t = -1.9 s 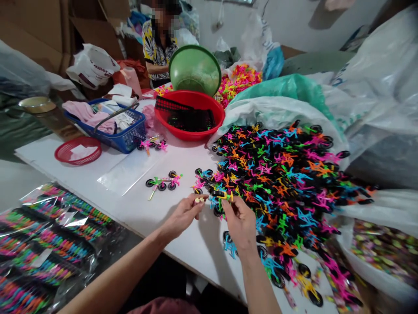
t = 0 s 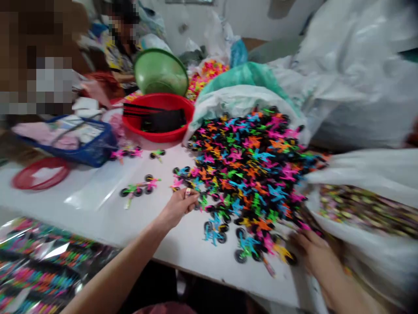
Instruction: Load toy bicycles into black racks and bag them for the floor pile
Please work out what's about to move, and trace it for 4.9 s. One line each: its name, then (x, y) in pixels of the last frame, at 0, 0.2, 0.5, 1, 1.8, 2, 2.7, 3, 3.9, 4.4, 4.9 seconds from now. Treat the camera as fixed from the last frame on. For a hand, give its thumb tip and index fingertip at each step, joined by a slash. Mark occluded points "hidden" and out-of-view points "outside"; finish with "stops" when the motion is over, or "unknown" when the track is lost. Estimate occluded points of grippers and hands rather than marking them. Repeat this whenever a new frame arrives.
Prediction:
bunch of wrapped candy sticks: (189, 193) (234, 226) (255, 221) (240, 233) (232, 220) (223, 219) (205, 222) (206, 227) (251, 227) (217, 223) (181, 218)
blue toy bicycle: hidden hidden hidden hidden (236, 226) (232, 230) (223, 234) (227, 239) (181, 178) (161, 152) (161, 152)
left hand: (199, 194)/(198, 197) (250, 233)/(247, 232) (274, 227)/(269, 225) (254, 228)/(246, 229) (251, 229)/(244, 226) (239, 223)/(238, 220) (221, 231)/(214, 230) (222, 234)/(214, 234) (267, 233)/(264, 233) unknown

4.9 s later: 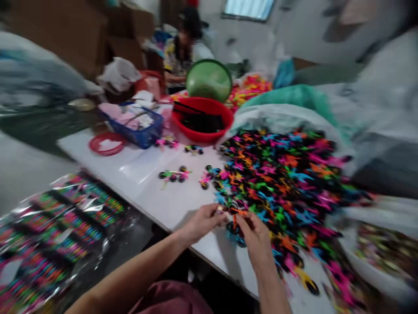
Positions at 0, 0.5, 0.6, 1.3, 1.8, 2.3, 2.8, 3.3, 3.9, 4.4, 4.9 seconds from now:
bunch of wrapped candy sticks: (222, 212) (233, 228) (233, 224) (297, 251) hidden hidden hidden hidden hidden hidden hidden
small bunch of wrapped candy sticks: hidden hidden hidden hidden hidden hidden hidden hidden (291, 243) (283, 245) (243, 242)
orange toy bicycle: (238, 218) (235, 232) (230, 228) (204, 160) stops
blue toy bicycle with orange handlebar: hidden hidden hidden (343, 278) (260, 258) (236, 246) (205, 151) (205, 151) (205, 151) (205, 151) hidden
orange toy bicycle: hidden hidden hidden hidden hidden hidden hidden hidden (321, 266) (294, 253) (257, 247)
left hand: (233, 216)/(229, 218) (247, 235)/(236, 237) (247, 229)/(236, 231) (314, 256)/(302, 252) (287, 258)/(280, 256) (261, 248)/(255, 247) (309, 251)/(312, 250) (313, 266)/(313, 271) (303, 243)/(296, 237) (292, 250)/(281, 245) (258, 246)/(254, 248)
right hand: (243, 216)/(243, 219) (247, 230)/(247, 237) (253, 231)/(249, 232) (349, 276)/(342, 265) (297, 260)/(291, 248) (272, 252)/(269, 242) (351, 288)/(354, 278) (347, 278)/(333, 261) (326, 263)/(315, 254) (296, 253)/(289, 258) (266, 246)/(261, 250)

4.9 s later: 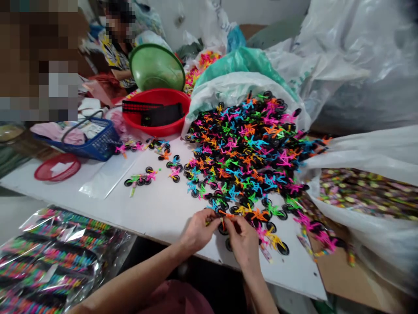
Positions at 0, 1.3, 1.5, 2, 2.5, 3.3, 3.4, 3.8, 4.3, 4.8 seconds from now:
small bunch of wrapped candy sticks: (209, 221) hidden hidden (157, 181) (166, 186) (176, 184) (173, 187) (188, 200) (127, 199) (131, 173)
orange toy bicycle: (224, 220) (165, 155) stops
blue toy bicycle with green handlebar: hidden (176, 185) (176, 185) (176, 185) (173, 191) (187, 197) (186, 198) (197, 214) (139, 210) (145, 181)
pink toy bicycle: hidden hidden hidden hidden hidden (186, 182) (188, 182) (208, 202) (192, 200) (178, 197)
left hand: (222, 219)/(220, 222) (188, 184)/(196, 191) (172, 190)/(180, 198) (161, 182)/(163, 179) (170, 187)/(170, 188) (180, 187)/(181, 187) (178, 191)/(178, 191) (184, 205)/(188, 208) (133, 195)/(142, 197) (138, 169)/(145, 170)

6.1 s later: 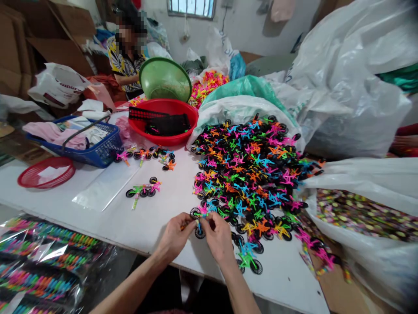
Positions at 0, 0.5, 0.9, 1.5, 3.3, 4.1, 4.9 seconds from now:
large bunch of wrapped candy sticks: hidden hidden hidden hidden hidden (197, 190) (199, 177)
blue toy bicycle with green handlebar: (199, 223) (142, 175) stops
left hand: (195, 218)/(193, 222) (240, 197)/(242, 192) unknown
right hand: (201, 216)/(202, 222) (193, 195)/(194, 196) (294, 259)/(287, 248) (360, 278)/(362, 275) (205, 218)/(204, 208) (209, 203)/(207, 198) (242, 161)/(240, 157)

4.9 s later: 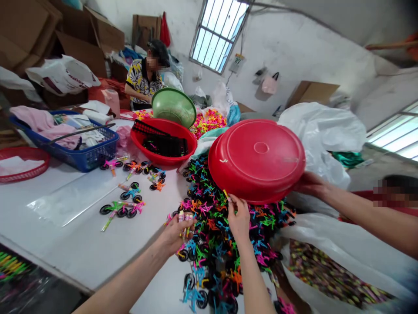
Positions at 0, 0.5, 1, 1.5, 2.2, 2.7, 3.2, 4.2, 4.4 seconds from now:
large bunch of wrapped candy sticks: (188, 206) (190, 198) (195, 191) (138, 226) (122, 204) (149, 224) (171, 240) (227, 282) (230, 284)
pink toy bicycle: hidden hidden hidden hidden hidden hidden (299, 306) (294, 313) outside
right hand: (231, 200)/(230, 194) (226, 194)/(225, 185) (223, 197)/(218, 196) (159, 194)/(157, 185) (162, 192)/(165, 192) (147, 181)/(147, 176) (183, 206)/(181, 205) outside/(297, 312) outside

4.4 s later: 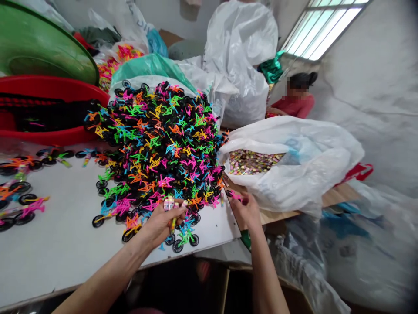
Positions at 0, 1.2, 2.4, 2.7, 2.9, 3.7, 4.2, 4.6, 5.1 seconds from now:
large bunch of wrapped candy sticks: (172, 208) (78, 230) (31, 226) (4, 229) (2, 234) outside outside (18, 241) (16, 244)
pink toy bicycle: (235, 196) (106, 227) (45, 176) stops
green toy bicycle: hidden hidden (80, 204) (61, 213) (49, 209) (13, 213) outside stops
yellow toy bicycle with pink handlebar: hidden hidden hidden hidden hidden hidden (48, 211) (42, 209) (52, 223)
left hand: (189, 206)/(185, 203) (99, 228)/(99, 226) (48, 211)/(58, 215) (21, 215)/(33, 220) (22, 220)/(37, 221) outside/(15, 236) (9, 235)/(26, 231) (42, 227)/(48, 228) (45, 230)/(51, 228)
right hand: (236, 197)/(241, 193) (105, 217)/(115, 224) (83, 203)/(82, 199) (49, 223)/(48, 217) (48, 203)/(62, 210) (1, 208)/(22, 210) (42, 206)/(47, 212) (42, 202)/(50, 205) (45, 214)/(64, 218)

